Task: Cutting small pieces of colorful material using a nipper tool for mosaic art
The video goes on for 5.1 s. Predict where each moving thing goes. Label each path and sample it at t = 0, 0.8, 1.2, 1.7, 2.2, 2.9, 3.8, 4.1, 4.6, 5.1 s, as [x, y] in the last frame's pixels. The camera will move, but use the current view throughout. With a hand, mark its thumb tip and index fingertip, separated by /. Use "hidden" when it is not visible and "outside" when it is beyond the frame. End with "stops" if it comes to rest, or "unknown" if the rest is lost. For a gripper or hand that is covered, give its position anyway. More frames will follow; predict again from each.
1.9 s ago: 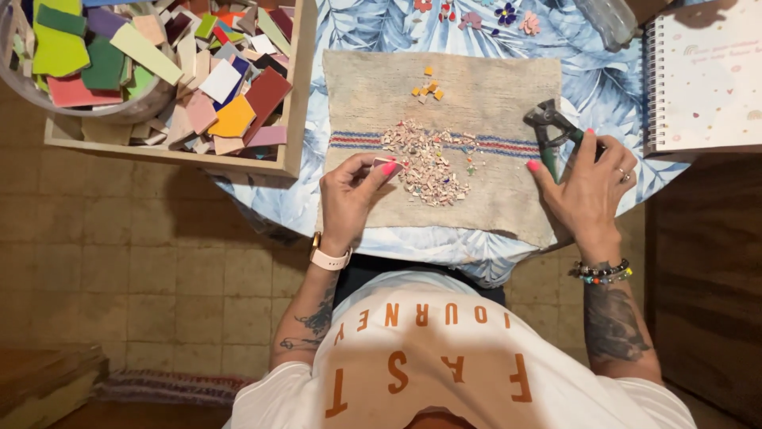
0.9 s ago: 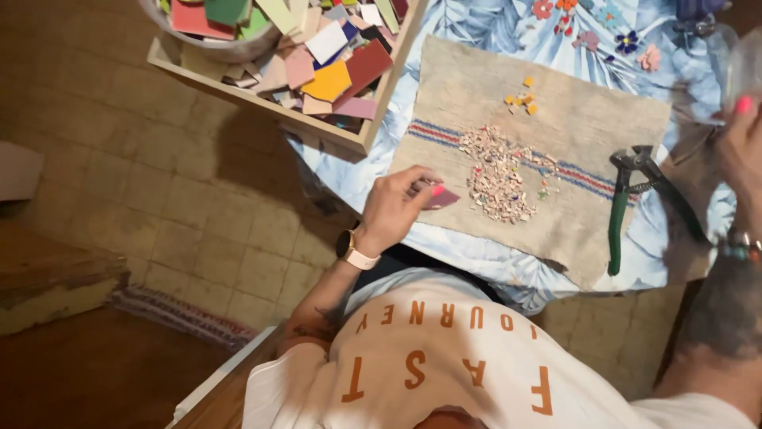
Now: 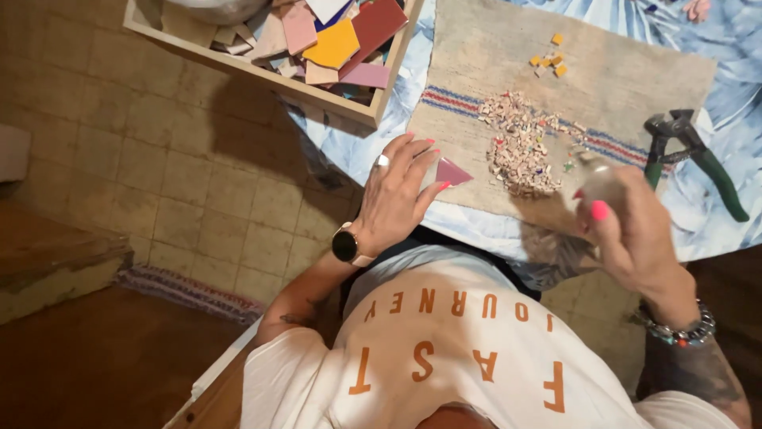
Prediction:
clear-handled glass cutter: [601, 185] [485, 198] [482, 196] [482, 195] [481, 193] [515, 183] [480, 192] [479, 192] [476, 191] [473, 188]
left hand: [444, 182]/[435, 154] [446, 201]/[434, 152] [445, 202]/[435, 155] [439, 207]/[433, 161] stops
right hand: [598, 206]/[586, 194] [491, 220]/[497, 193] [486, 219]/[495, 192] [487, 219]/[498, 196] [487, 218]/[500, 197] [538, 148]/[508, 154] [483, 212]/[495, 193] [483, 215]/[495, 196] [485, 219]/[498, 204] [479, 214]/[497, 201]

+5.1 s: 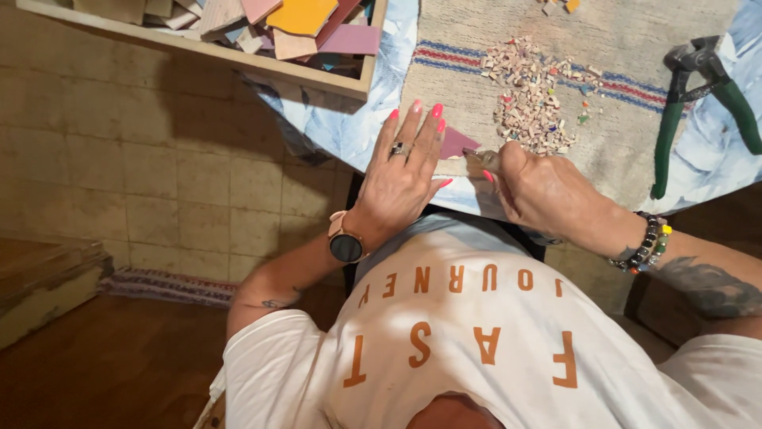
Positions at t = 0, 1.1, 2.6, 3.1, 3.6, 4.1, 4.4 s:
mauve tile piece: [456, 144] [450, 142] [473, 155] [481, 165] [513, 170] [526, 122] [516, 95]
clear-handled glass cutter: [489, 158] [471, 150] outside outside stops
black-handled running pliers: hidden hidden hidden hidden outside outside [671, 54]
left hand: [451, 177]/[443, 126] [445, 176]/[441, 127] [459, 168]/[464, 136] [461, 169]/[469, 150] [496, 177]/[503, 165] [527, 136]/[530, 94] [508, 110]/[509, 58]
right hand: [496, 184]/[514, 168] [476, 173]/[492, 156] outside outside outside unknown

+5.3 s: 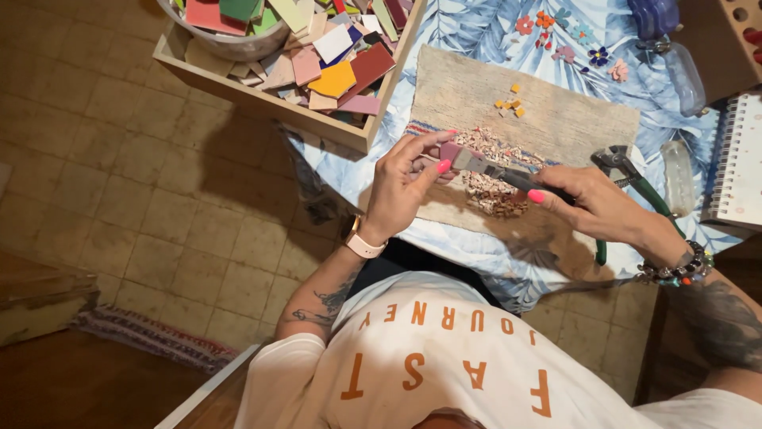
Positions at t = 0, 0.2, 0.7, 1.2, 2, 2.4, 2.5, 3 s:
left hand: [444, 162]/[451, 133] [442, 163]/[451, 133] [440, 167]/[452, 138] [444, 166]/[452, 138] [440, 155]/[446, 172] [443, 156]/[438, 174] [443, 156]/[442, 173] [445, 157]/[448, 173]
right hand: [535, 197]/[534, 201] [535, 196]/[540, 204] [535, 198]/[544, 205] [533, 198]/[540, 204] [525, 205]/[539, 207] stops

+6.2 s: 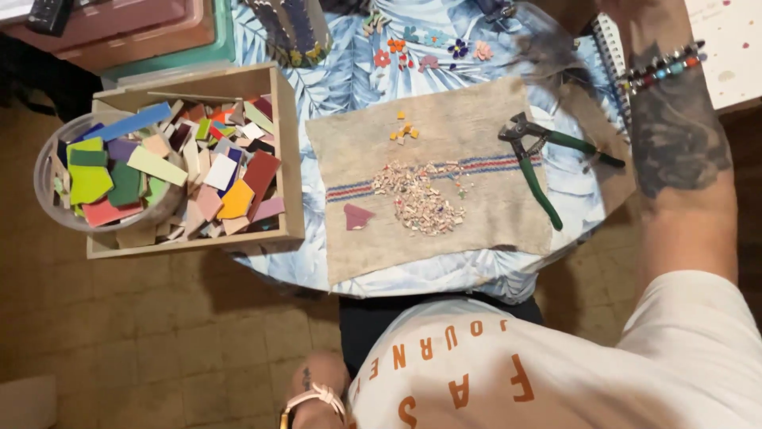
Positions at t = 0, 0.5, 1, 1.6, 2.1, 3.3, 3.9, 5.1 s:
small mauve tile fragment: hidden hidden hidden [337, 245] hidden [374, 207] [464, 107] [465, 112]
green-handled tile nippers: [532, 145] [532, 145] [532, 145] [543, 146] [615, 118] [508, 156] [510, 54] [503, 100]

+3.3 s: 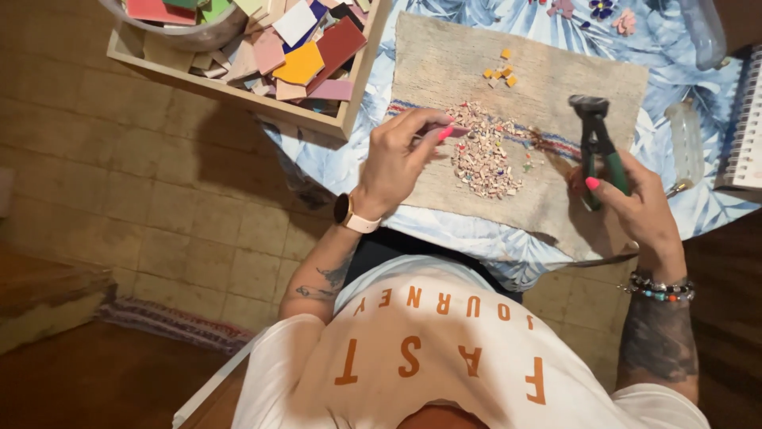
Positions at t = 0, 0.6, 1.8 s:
small mauve tile fragment: [454, 131] [595, 65] [587, 72]
green-handled tile nippers: [595, 143] [654, 32] [601, 86]
left hand: [445, 132]/[450, 119] [591, 58]/[590, 54] [584, 68]/[582, 64]
right hand: [592, 179]/[592, 163] [663, 60]/[664, 69] [653, 96]/[649, 78]

